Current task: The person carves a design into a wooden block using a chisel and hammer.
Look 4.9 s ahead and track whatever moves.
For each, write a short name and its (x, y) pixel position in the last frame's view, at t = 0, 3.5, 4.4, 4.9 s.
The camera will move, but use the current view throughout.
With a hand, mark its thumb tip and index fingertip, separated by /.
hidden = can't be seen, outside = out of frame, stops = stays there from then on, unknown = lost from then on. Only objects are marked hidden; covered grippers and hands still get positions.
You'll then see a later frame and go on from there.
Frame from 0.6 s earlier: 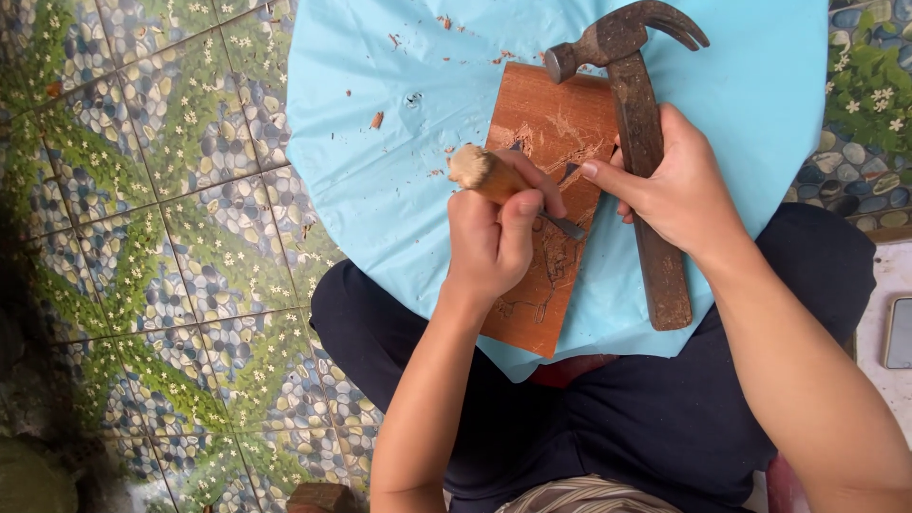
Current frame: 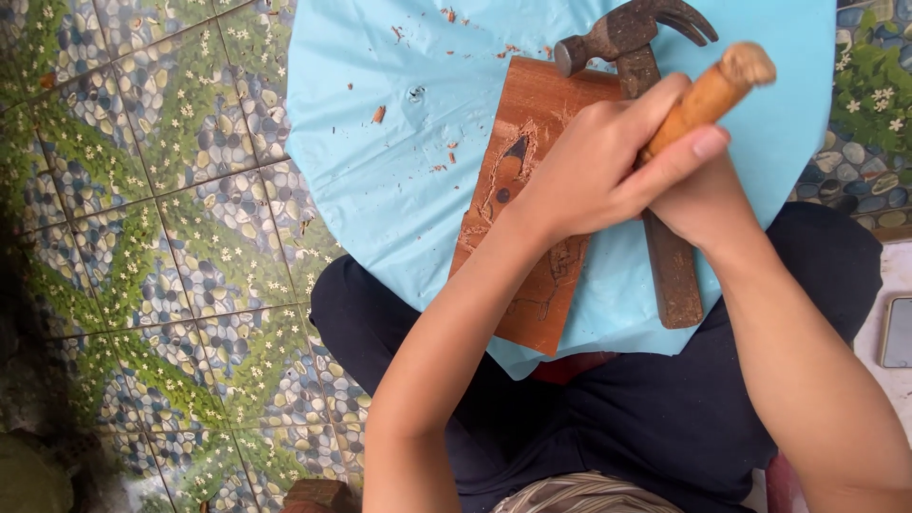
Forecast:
wooden-handled chisel: (664, 140) (663, 179) (646, 126) (568, 111)
claw hammer: (650, 143) outside (865, 195) (661, 190)
left hand: (715, 145)/(669, 139) (681, 192)/(655, 196) (677, 110)/(642, 121) (574, 90)/(571, 113)
right hand: (616, 152)/(640, 135) outside (810, 191)/(826, 178) (602, 226)/(651, 187)

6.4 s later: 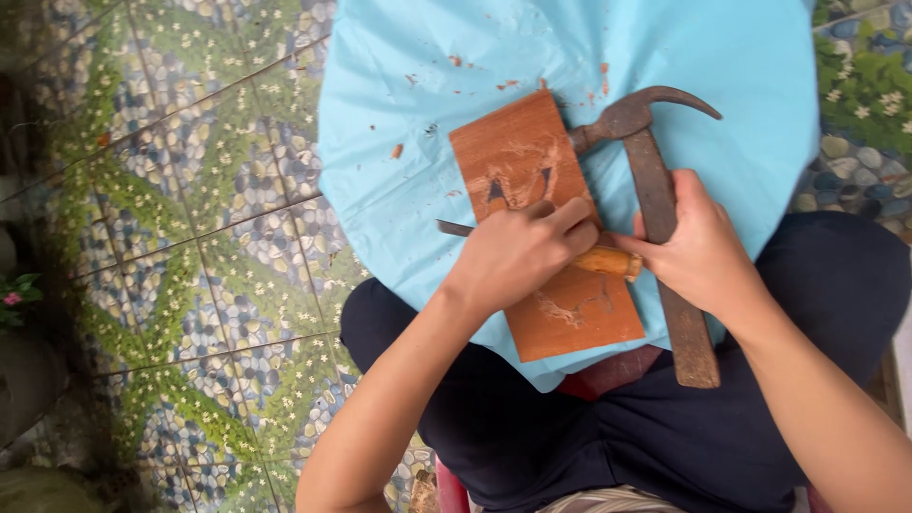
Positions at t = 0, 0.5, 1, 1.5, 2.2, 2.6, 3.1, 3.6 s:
wooden-handled chisel: (556, 251) (571, 226) (548, 206) (548, 204) (549, 203) (549, 206) (537, 106) (539, 113)
left hand: (568, 229)/(571, 238) (560, 216)/(581, 220) (551, 201)/(550, 191) (574, 221)/(553, 206) (586, 236)/(561, 199) (585, 220)/(562, 189) (524, 76)/(570, 84) (525, 72)/(561, 117)

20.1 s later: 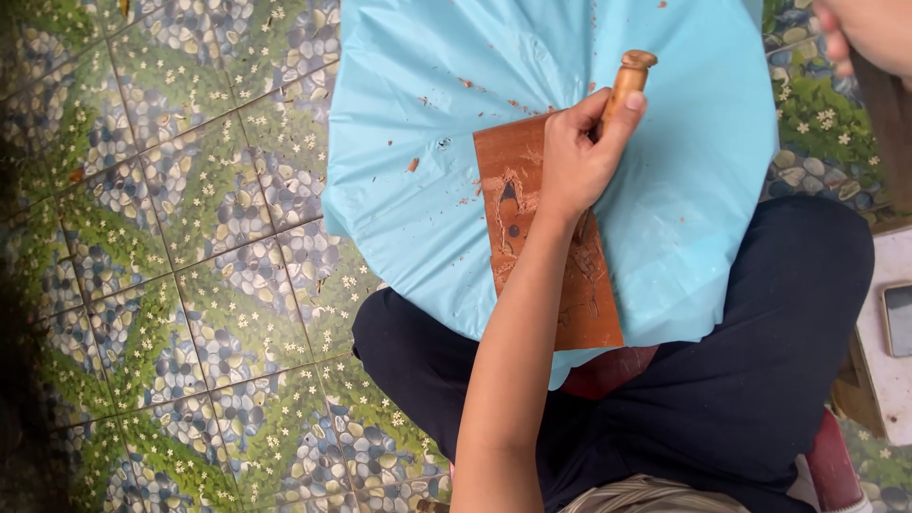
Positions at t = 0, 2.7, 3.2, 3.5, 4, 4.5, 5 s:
wooden-handled chisel: (608, 125) (423, 291) (419, 293) (415, 292) (414, 304) (417, 297) (524, 178)
claw hammer: (889, 100) (678, 190) (678, 190) (678, 190) (678, 190) (697, 181) (791, 180)
left hand: (629, 97)/(593, 142) (374, 284)/(422, 276) (370, 283)/(417, 276) (369, 284)/(416, 277) (372, 297)/(415, 288) (372, 302)/(423, 282) (530, 148)/(537, 173)

